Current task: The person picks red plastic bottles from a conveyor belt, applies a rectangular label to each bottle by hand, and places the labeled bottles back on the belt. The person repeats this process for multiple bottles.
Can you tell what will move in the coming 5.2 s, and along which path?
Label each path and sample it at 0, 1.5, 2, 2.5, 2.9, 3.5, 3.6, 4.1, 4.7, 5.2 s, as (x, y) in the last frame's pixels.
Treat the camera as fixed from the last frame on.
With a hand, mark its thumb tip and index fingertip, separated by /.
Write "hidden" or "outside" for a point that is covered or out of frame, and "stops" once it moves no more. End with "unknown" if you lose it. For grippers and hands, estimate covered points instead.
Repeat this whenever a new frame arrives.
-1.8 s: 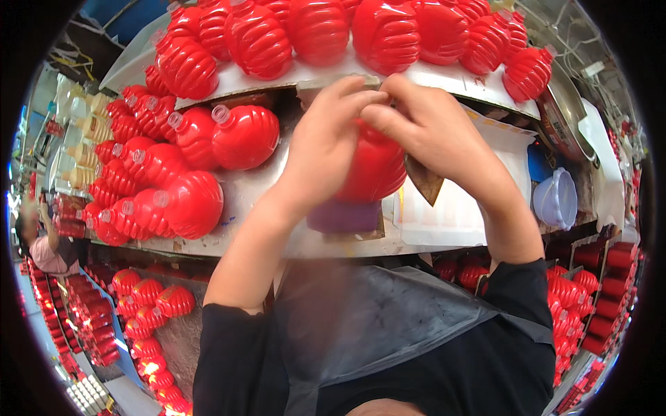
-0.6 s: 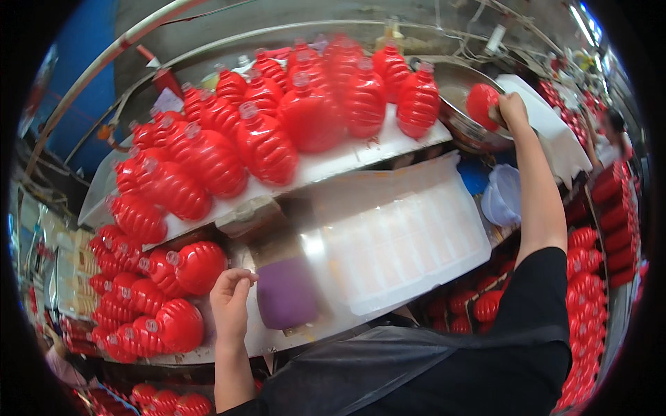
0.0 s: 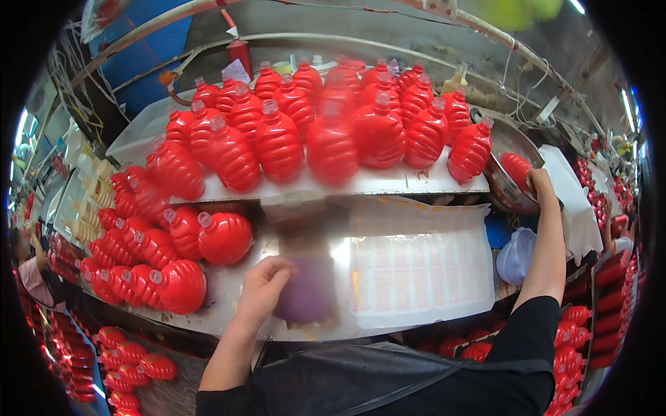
red ribbed bottle: (516, 171) (308, 253) (305, 250) stops
brown scraper: hidden (361, 288) (381, 342) (417, 317) (443, 295) (422, 288) (444, 266) (533, 257) (609, 223) (627, 196)
white translucent cover sheet: (420, 262) (420, 262) (414, 265) (419, 259) (422, 248) (443, 236) (427, 210) (503, 233) (551, 214) (572, 193)
left hand: (287, 272)/(292, 266) (288, 249)/(286, 218) (281, 257)/(267, 235) (291, 283)/(281, 267) (357, 320)/(361, 315) (348, 318)/(348, 317) (348, 318)/(348, 316) (354, 318)/(353, 316) (358, 315)/(359, 313) (355, 334)/(355, 331)
right hand: (530, 175)/(529, 182) (336, 246)/(342, 223) (375, 328)/(378, 317) (384, 307)/(389, 306) (448, 251)/(450, 250) (425, 256)/(430, 254) (451, 236)/(452, 232) (541, 217)/(541, 212) (613, 182)/(609, 176) (631, 172)/(628, 167)

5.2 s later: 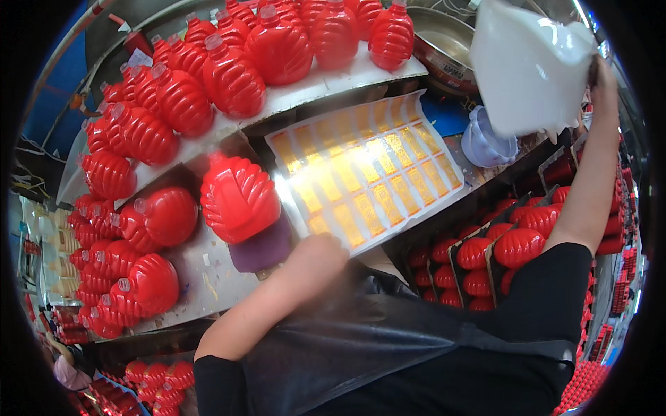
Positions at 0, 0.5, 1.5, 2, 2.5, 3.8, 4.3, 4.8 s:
brown scraper: (593, 71) (569, 100) (404, 228) (349, 223) (280, 216) (301, 226) (307, 214) (301, 220)
gold rectangular label: hidden hidden (357, 209) (232, 186) (238, 196) (244, 189) stops
left hand: (333, 264)/(331, 261) (331, 265)/(330, 262) (231, 194)/(213, 172) (221, 183)/(215, 166) (243, 201)/(210, 175) (246, 203)/(217, 177) (226, 201)/(210, 175) (243, 203)/(214, 173)

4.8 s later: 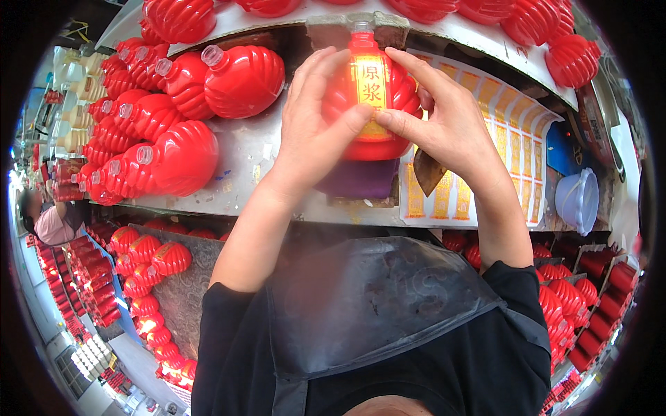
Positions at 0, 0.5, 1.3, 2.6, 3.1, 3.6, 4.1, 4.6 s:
red ribbed bottle: (369, 102) (367, 100) (373, 104) (370, 105) (371, 102) (371, 109) (374, 122) (365, 104)
brown scraper: (428, 170) (429, 154) (437, 136) (385, 43) (360, 176) (396, 43) (389, 61) (377, 141)
gold rectangular label: (371, 96) (372, 98) (375, 100) (375, 102) (375, 98) (379, 109) (382, 130) (371, 96)
left hand: (368, 111)/(342, 55) (378, 115)/(336, 49) (379, 121)/(361, 56) (373, 69)/(348, 51) (368, 47)/(358, 55) (344, 45)/(352, 53) (342, 58)/(353, 56) (334, 44)/(344, 45)
right hand: (379, 114)/(394, 49) (392, 88)/(378, 47) (401, 60)/(389, 50) (385, 32)/(379, 19) (390, 174)/(375, 171) (397, 41)/(397, 18) (398, 57)/(391, 25) (393, 159)/(382, 155)

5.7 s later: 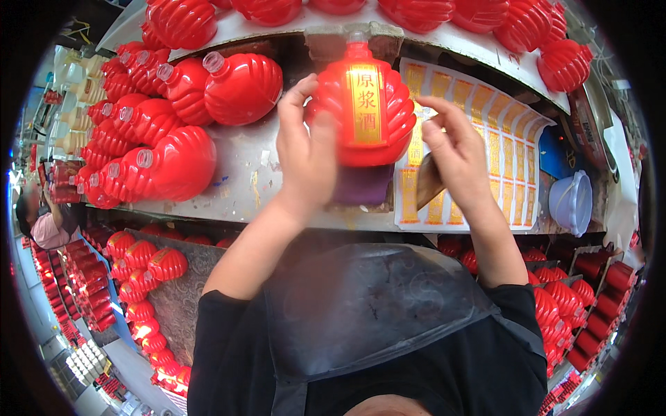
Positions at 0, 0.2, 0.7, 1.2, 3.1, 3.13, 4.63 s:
brown scraper: (428, 181) (412, 185) (407, 185) (406, 187) (403, 190) (403, 190) hidden
left hand: (328, 109)/(311, 82) (361, 132)/(317, 86) (359, 124)/(325, 86) (351, 126)/(327, 87) (359, 124)/(324, 84) (357, 123)/(323, 83) (325, 120)/(318, 81)
right hand: (425, 120)/(422, 99) (388, 131)/(411, 84) (376, 130)/(407, 75) (376, 131)/(406, 78) (380, 131)/(409, 78) (382, 131)/(408, 78) (397, 135)/(385, 123)

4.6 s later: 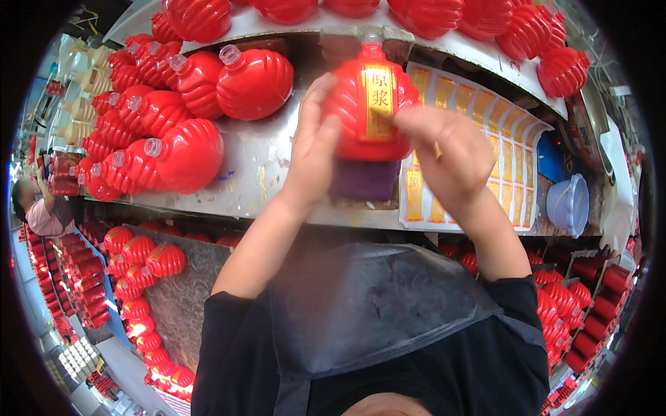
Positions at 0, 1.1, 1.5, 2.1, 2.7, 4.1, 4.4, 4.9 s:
red ribbed bottle: (371, 106) (377, 128) (380, 132) (362, 108) (360, 113) (163, 306) (152, 299) (149, 303)
brown scraper: hidden (409, 76) (416, 116) (369, 169) (400, 137) (417, 42) (451, 56) (424, 96)
gold rectangular label: (379, 101) (387, 140) (391, 135) (376, 105) (373, 103) hidden hidden hidden
left hand: (337, 116)/(330, 80) (394, 103)/(369, 50) (395, 75)/(384, 48) (341, 50)/(328, 41) (340, 53)/(332, 58) (148, 314)/(152, 318) (139, 303)/(142, 307) (169, 263)/(167, 257)
right hand: (406, 132)/(397, 120) (412, 72)/(403, 39) (426, 137)/(423, 126) (391, 169)/(388, 169) (395, 141)/(392, 120) (419, 37)/(408, 26) (456, 45)/(445, 33) (421, 79)/(405, 68)

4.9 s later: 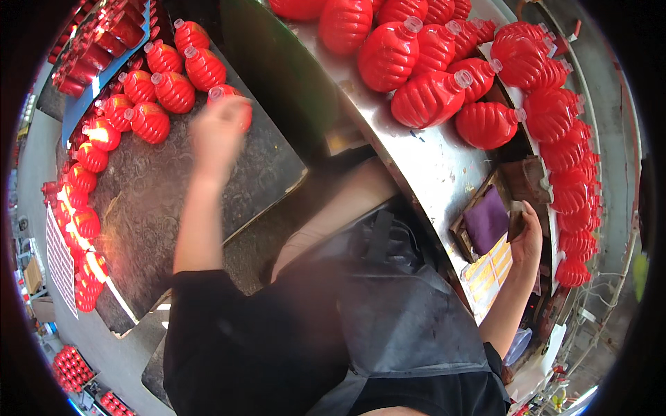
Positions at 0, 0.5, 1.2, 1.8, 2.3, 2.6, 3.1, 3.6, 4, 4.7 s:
sheet of gold and pink labels: (343, 138) (343, 138) (347, 147) (349, 140) (350, 138) (346, 139) (342, 136) (377, 147) (464, 158) (403, 235)
left hand: (240, 114)/(243, 108) (333, 142)/(330, 142) (352, 158)/(353, 156) (344, 151)/(352, 144) (344, 151)/(354, 144) (349, 149)/(356, 145) (353, 148)/(359, 145) (356, 137)/(353, 130) (361, 160)/(351, 145) outside/(385, 159)
right hand: (524, 213)/(521, 199) (514, 226)/(517, 219) (358, 177)/(363, 158) (348, 159)/(354, 157) (354, 157)/(358, 151) (359, 157)/(357, 140) (365, 162)/(354, 135) (416, 192)/(404, 162) (588, 240)/(610, 228) (503, 373)/(497, 400)

